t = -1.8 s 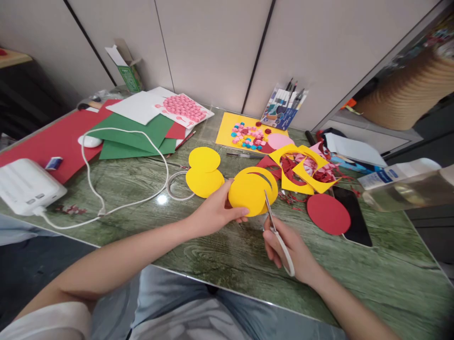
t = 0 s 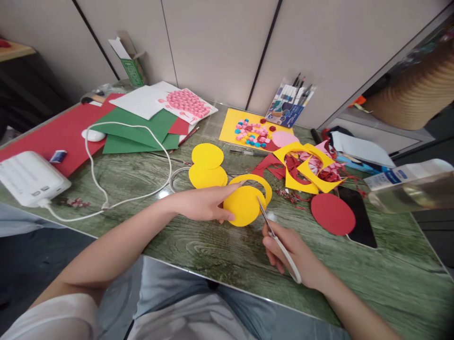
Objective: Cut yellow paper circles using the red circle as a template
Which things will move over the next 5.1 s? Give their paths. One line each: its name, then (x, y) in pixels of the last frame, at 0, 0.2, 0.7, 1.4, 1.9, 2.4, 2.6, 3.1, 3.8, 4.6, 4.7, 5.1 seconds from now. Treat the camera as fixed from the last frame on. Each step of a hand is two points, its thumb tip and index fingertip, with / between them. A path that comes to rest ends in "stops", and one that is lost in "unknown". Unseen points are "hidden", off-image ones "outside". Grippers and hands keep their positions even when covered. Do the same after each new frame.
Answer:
white-handled scissors: (276, 238) (275, 240) (283, 232) (282, 236) (278, 237) (277, 239) (275, 241) (284, 231) (279, 236) (278, 239) stops
yellow paper circle with spiral cut: (244, 203) (242, 204) (255, 189) (252, 194) (245, 196) (243, 202) (241, 203) (255, 189) (252, 195) (247, 201) stops
left hand: (235, 218)/(250, 199) (230, 219)/(245, 202) (253, 207)/(249, 188) (247, 212)/(248, 195) (237, 211)/(248, 181) (233, 217)/(246, 188) (229, 219)/(246, 193) (249, 205)/(251, 186) (252, 213)/(255, 193) (243, 216)/(251, 190) (243, 218)/(252, 197) (238, 218)/(252, 196)
right hand: (261, 237)/(268, 246) (259, 239)/(267, 248) (268, 229)/(274, 239) (265, 230)/(270, 241) (262, 236)/(270, 244) (261, 238)/(268, 246) (260, 241)/(268, 248) (267, 230)/(274, 239) (264, 232)/(270, 242) (262, 236)/(269, 245) stops

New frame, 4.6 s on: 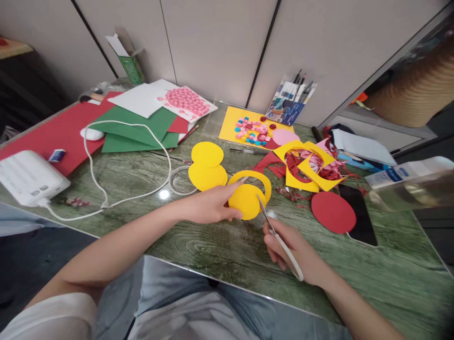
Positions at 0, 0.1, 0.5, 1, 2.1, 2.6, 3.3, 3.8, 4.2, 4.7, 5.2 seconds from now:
left hand: (243, 215)/(251, 189) (242, 217)/(252, 195) (238, 216)/(252, 194) (246, 209)/(252, 198) (250, 207)/(247, 210) (246, 209)/(245, 208) (254, 210)/(250, 213) (247, 209)/(244, 210) (249, 204)/(248, 202) (256, 208)/(254, 205) (253, 206)/(252, 202)

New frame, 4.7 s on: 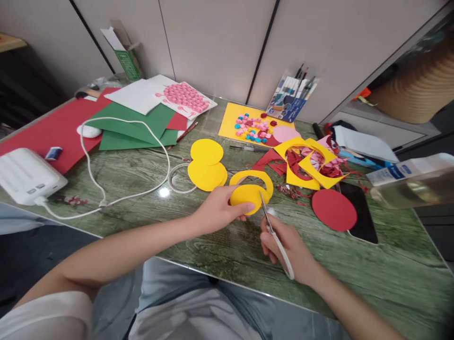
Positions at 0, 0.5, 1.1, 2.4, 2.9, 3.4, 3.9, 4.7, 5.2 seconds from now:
yellow paper circle with spiral cut: (248, 196) (247, 194) (246, 190) (253, 188) (252, 194) (249, 195) stops
left hand: (257, 206)/(254, 203) (253, 204)/(252, 200) (253, 201)/(250, 200) (257, 201)/(255, 203) (257, 210)/(252, 215) (254, 211)/(249, 212) (249, 207)/(245, 209) (253, 211)/(247, 213) (240, 213)/(232, 215)

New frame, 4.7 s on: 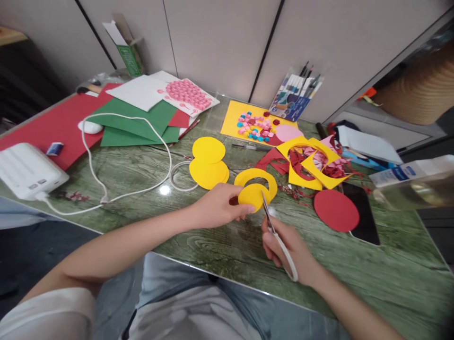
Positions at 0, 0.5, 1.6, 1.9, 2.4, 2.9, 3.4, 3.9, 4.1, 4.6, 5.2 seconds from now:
yellow paper circle with spiral cut: (253, 194) (251, 195) (257, 190) (256, 190) (254, 192) (257, 186) (258, 192) (256, 196) (254, 200) (258, 183) (261, 190)
left hand: (256, 210)/(250, 212) (242, 212)/(235, 214) (260, 206)/(259, 183) (257, 205)/(261, 183) (248, 206)/(259, 187) (257, 196)/(257, 172) (258, 205)/(262, 183) (252, 204)/(261, 186) (245, 206)/(257, 190) (256, 196)/(255, 173) (257, 204)/(263, 186)
right hand: (261, 232)/(269, 242) (260, 239)/(270, 248) (264, 230)/(270, 240) (267, 231)/(273, 241) (268, 238)/(276, 250) (264, 230)/(273, 240) (268, 232)/(273, 240) (268, 234)/(277, 246) (270, 240)/(279, 249) (263, 227)/(273, 238) (270, 231)/(273, 238)

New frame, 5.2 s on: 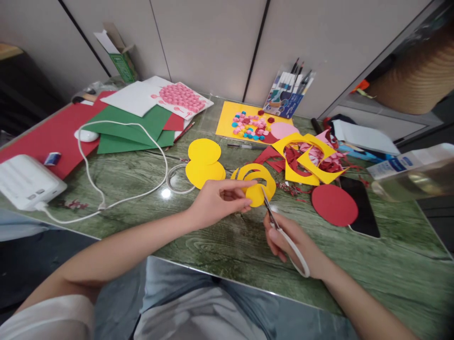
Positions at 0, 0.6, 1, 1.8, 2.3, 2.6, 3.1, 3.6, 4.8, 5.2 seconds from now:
white-handled scissors: (280, 231) (282, 236) (283, 235) (282, 232) (282, 238) (280, 247) (280, 232) (282, 234) (287, 238) (290, 235)
yellow paper circle with spiral cut: (255, 189) (252, 195) (251, 198) (253, 191) (249, 200) (243, 214) (250, 194) (252, 199) (256, 203) (258, 199)
left hand: (252, 203)/(257, 185) (241, 208)/(254, 193) (241, 205)/(255, 193) (252, 205)/(257, 190) (241, 210)/(253, 199) (233, 222)/(248, 216) (251, 197)/(248, 184) (252, 204)/(254, 190) (244, 213)/(256, 200) (249, 208)/(251, 199)
right hand: (266, 229)/(270, 236) (266, 239)/(277, 248) (268, 241)/(278, 248) (266, 232)/(274, 239) (268, 242)/(277, 250) (268, 256)/(281, 259) (261, 232)/(274, 239) (266, 234)/(274, 242) (272, 244)/(286, 249) (275, 242)/(288, 248)

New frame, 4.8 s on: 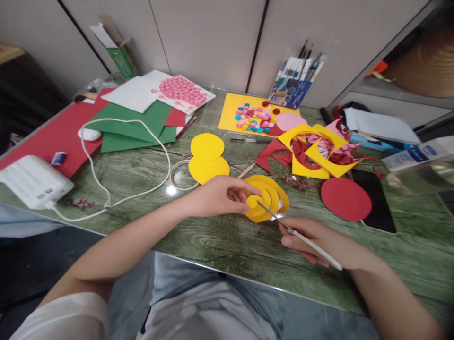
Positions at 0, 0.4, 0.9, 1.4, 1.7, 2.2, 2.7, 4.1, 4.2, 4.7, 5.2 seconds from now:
white-handled scissors: (295, 234) (298, 232) (299, 239) (304, 216) (306, 204) (305, 200) (306, 202) (286, 216) (302, 207) (299, 218) (299, 217)
yellow paper circle with spiral cut: (262, 199) (264, 194) (259, 203) (260, 191) (264, 193) (265, 203) (263, 211) (263, 241) (265, 220) (258, 195) (256, 195)
left hand: (250, 210)/(262, 196) (255, 205)/(256, 195) (250, 212)/(256, 204) (250, 194)/(253, 187) (256, 197)/(258, 189) (259, 200)/(259, 188) (253, 211)/(262, 205) (266, 215)/(264, 211) (262, 202)/(261, 199) (244, 182)/(240, 181) (244, 182)/(239, 180)
right hand: (279, 241)/(294, 246) (283, 239)/(297, 245) (285, 249)/(299, 251) unknown

